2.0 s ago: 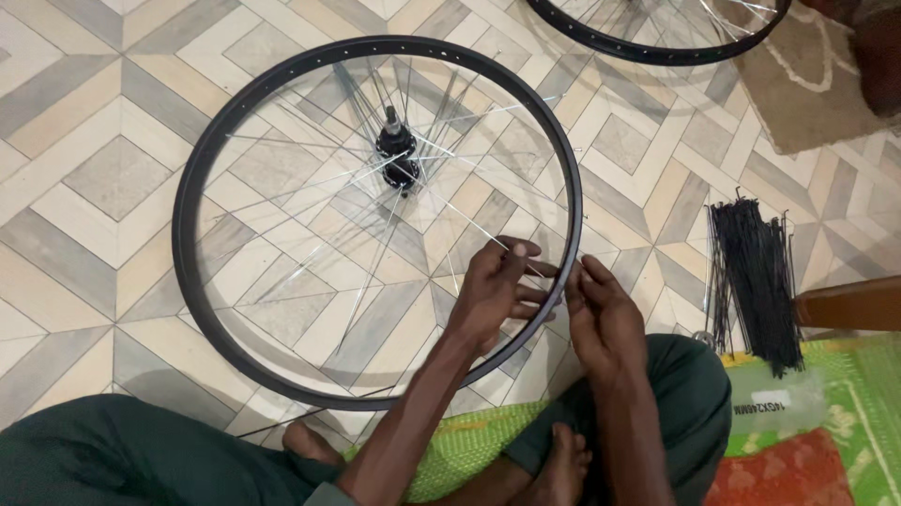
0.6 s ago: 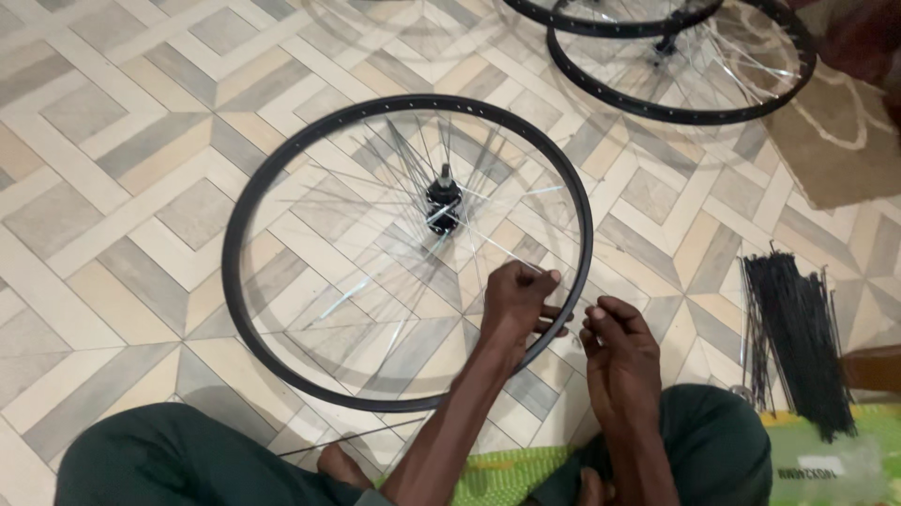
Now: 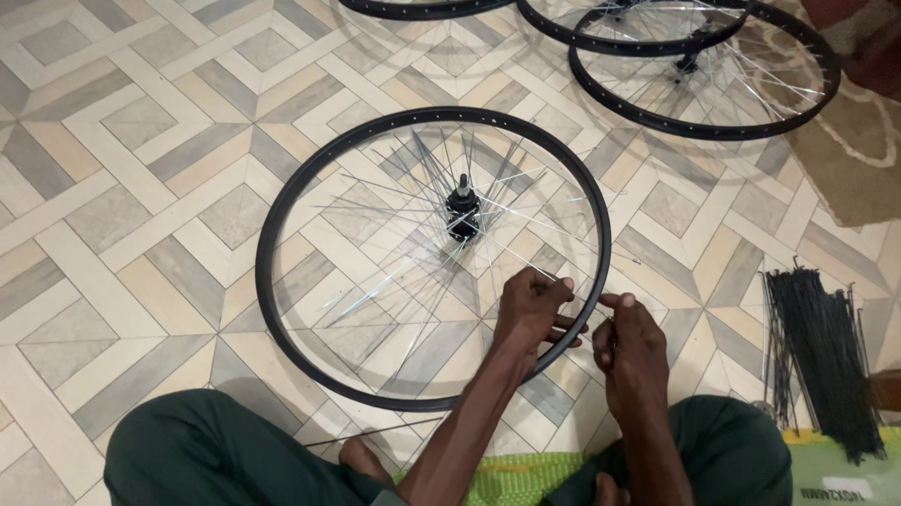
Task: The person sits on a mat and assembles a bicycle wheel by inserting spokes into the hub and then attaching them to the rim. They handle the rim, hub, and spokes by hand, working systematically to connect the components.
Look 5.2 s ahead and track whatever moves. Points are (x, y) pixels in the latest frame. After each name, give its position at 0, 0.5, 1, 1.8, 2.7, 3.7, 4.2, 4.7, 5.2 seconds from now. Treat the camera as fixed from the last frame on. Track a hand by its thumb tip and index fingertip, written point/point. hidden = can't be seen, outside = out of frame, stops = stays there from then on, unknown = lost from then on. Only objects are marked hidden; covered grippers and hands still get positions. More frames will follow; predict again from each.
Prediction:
left hand: (572, 281)/(562, 292) (564, 277)/(557, 289) (567, 285)/(560, 295) (571, 312)/(565, 312) (594, 293)/(585, 295) (583, 285)/(568, 281) (581, 285)/(567, 283) (579, 285)/(567, 283) (446, 257)/(433, 230)
right hand: (629, 302)/(601, 304) (623, 299)/(602, 298) (605, 308)/(597, 307) (633, 312)/(622, 306) (622, 327)/(623, 324) (637, 307)/(609, 313) (619, 313)/(619, 306) (627, 310)/(589, 316) (565, 322)/(567, 314)

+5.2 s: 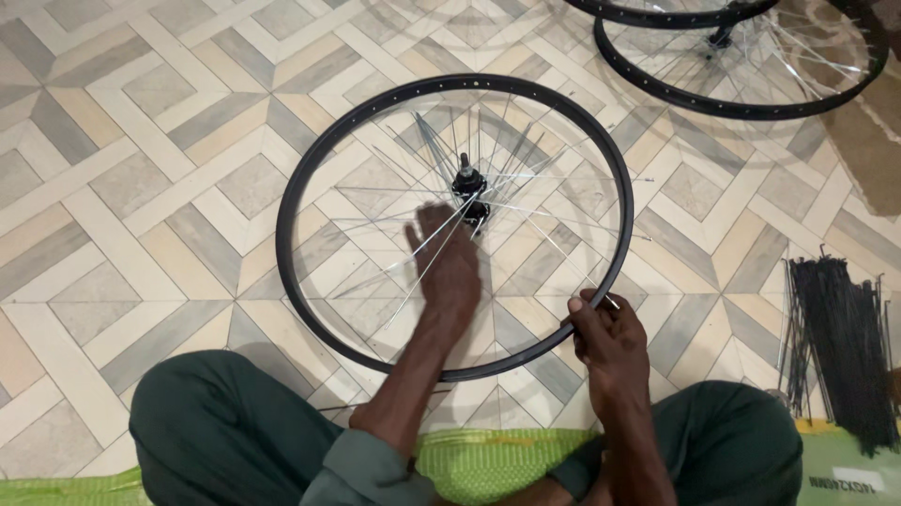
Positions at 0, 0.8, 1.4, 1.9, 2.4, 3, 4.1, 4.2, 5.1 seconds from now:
left hand: (458, 233)/(446, 205) (499, 260)/(457, 239) (536, 269)/(536, 248) (457, 195)/(454, 183) (450, 174)/(450, 161) (503, 228)/(503, 227) (439, 200)/(447, 189) (468, 199)/(453, 183) (441, 207)/(443, 184)
right hand: (576, 303)/(579, 295) (565, 289)/(569, 283) (574, 297)/(580, 293) (587, 305)/(590, 297) (588, 304)/(592, 296) (591, 298)/(594, 292) (596, 304)/(599, 297) stops

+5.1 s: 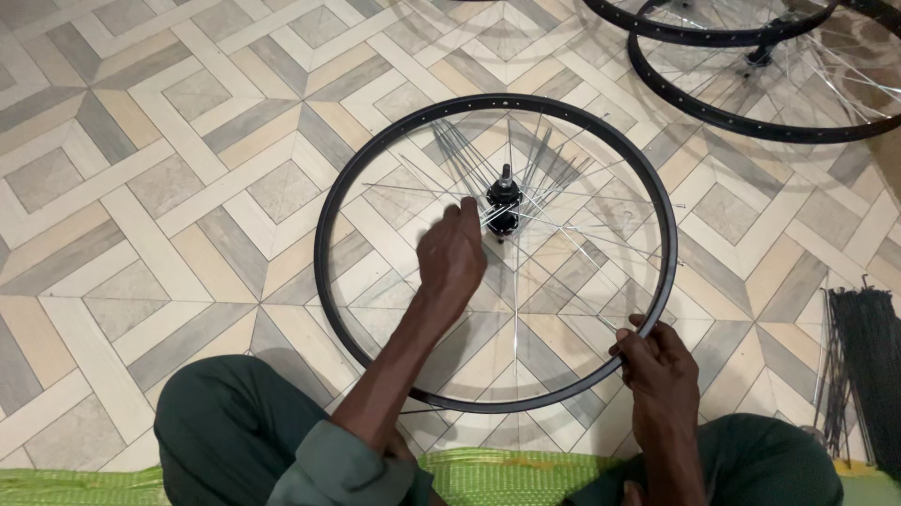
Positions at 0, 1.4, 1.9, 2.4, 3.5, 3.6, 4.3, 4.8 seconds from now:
black bicycle wheel with hub and loose silver spokes: (496, 252) (489, 238) (480, 244) (474, 242) (480, 246) (478, 244) (476, 242) (492, 243)
left hand: (470, 224)/(474, 201) (590, 305)/(591, 322) (613, 287)/(615, 301) (618, 276)/(613, 293) (617, 281)/(617, 304) (612, 289)/(615, 310) (627, 292)/(626, 313) (628, 293)/(615, 300)
right hand: (625, 330)/(629, 323) (694, 299)/(671, 297) (675, 337)/(665, 335) (668, 335)/(662, 335) (655, 343)/(652, 337) (656, 341)/(653, 335) (676, 337)/(665, 336) (655, 336)/(656, 328)

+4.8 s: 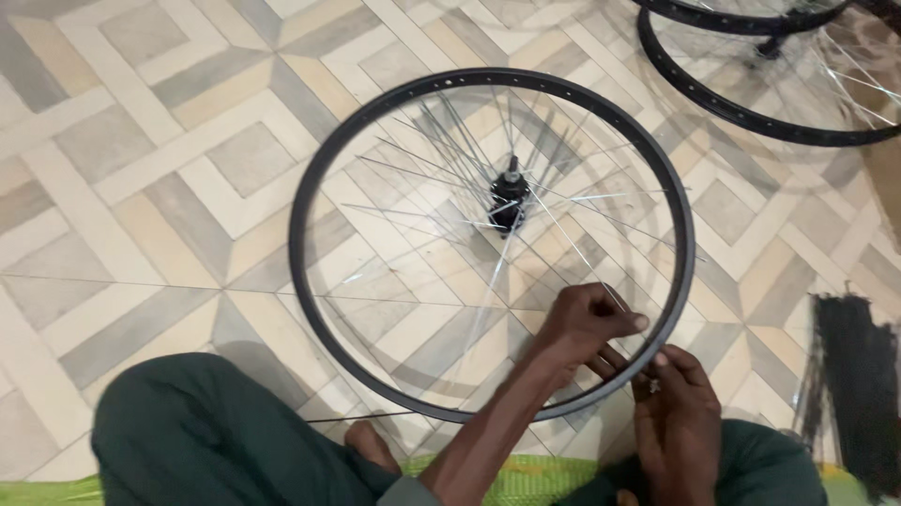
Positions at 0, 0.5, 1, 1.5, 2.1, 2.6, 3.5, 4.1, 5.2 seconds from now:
black bicycle wheel with hub and loose silver spokes: (491, 243) (496, 246) (497, 250) (491, 245) (492, 241) (495, 242) (504, 249) (505, 250) (513, 247)
left hand: (646, 318)/(628, 322) (650, 322)/(631, 324) (651, 329)/(633, 329) (656, 324)/(636, 329) (659, 320)/(639, 322) (626, 287)/(607, 297) (484, 217)/(484, 194) (496, 165)/(527, 194) (475, 212)/(471, 197)
right hand: (662, 361)/(664, 351) (668, 360)/(666, 352) (672, 351)/(665, 348) (685, 350)/(671, 350) (690, 349)/(676, 350) (621, 351)/(622, 352) (644, 345)/(642, 338) (639, 347)/(642, 338) (679, 302)/(676, 308)

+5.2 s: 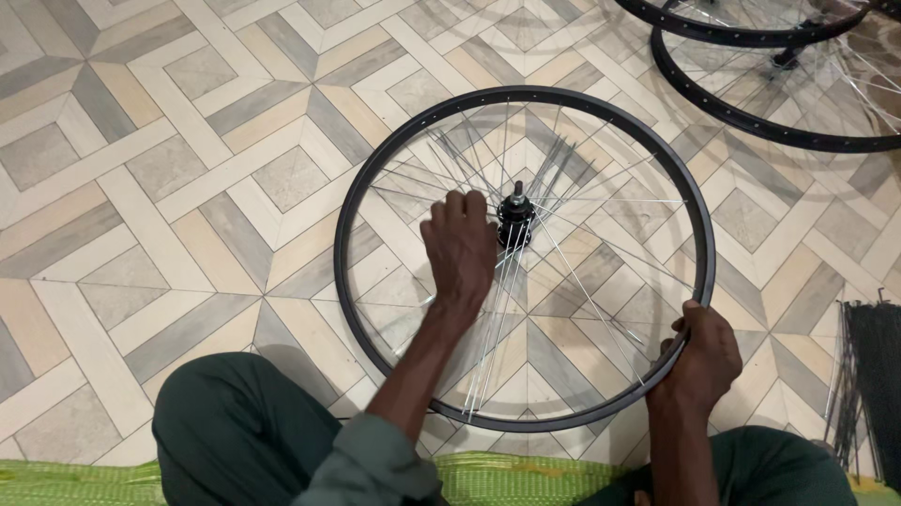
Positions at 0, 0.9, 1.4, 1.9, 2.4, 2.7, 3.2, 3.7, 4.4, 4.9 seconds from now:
black bicycle wheel with hub and loose silver spokes: (524, 257) (526, 263) (523, 257) (525, 266) (519, 263) (515, 272) (520, 273) (526, 292) (528, 290) (487, 273)
left hand: (486, 226)/(481, 212) (478, 241)/(496, 218) (500, 253)/(510, 259) (502, 254)/(521, 273) (553, 268)/(545, 267) (564, 271)/(569, 281) (550, 292)/(533, 306) (543, 337)/(528, 276) (675, 395)/(639, 418) (591, 412)/(575, 400)
right hand: (691, 306)/(689, 312) (692, 314)/(692, 315) (691, 319)/(688, 316) (690, 321)/(689, 317) (686, 325)/(687, 320) (678, 338)/(683, 332) (675, 350)/(684, 343) (686, 368)/(680, 375) (722, 385)/(692, 381) outside

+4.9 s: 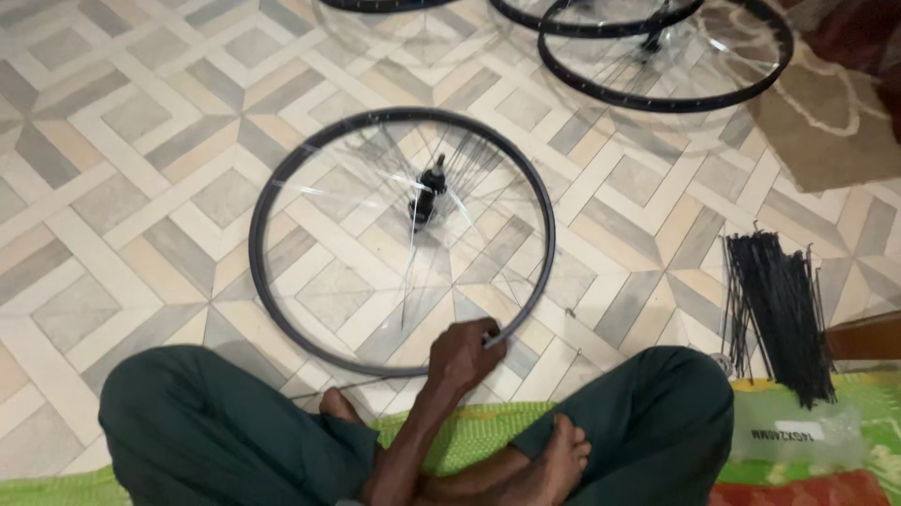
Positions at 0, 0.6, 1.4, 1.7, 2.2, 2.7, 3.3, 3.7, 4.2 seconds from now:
black bicycle wheel with hub and loose silver spokes: (403, 242) (373, 212) (378, 212) (381, 210) stops
single black spoke: (349, 385) (349, 385) (357, 395) (387, 387) hidden hidden hidden hidden hidden
bundle of black spokes: (776, 313) (776, 313) (776, 313) (776, 313) (776, 313) (766, 290) (780, 293) (768, 293) (761, 285)
left hand: (505, 347)/(494, 342) (443, 315)/(440, 305) (257, 282)/(270, 290) (261, 283)/(269, 283) (279, 283)/(282, 285) (283, 282)/(284, 282) (289, 281)/(289, 284) (289, 281)/(289, 282) (284, 277)/(285, 277)
right hand: (744, 440)/(728, 443) (726, 430)/(726, 434) (390, 408)/(380, 382) (450, 389)/(444, 372) (755, 321)/(757, 320) (721, 308)/(819, 299) (729, 313)/(833, 308) (726, 311)/(807, 306) (640, 344)/(658, 335)

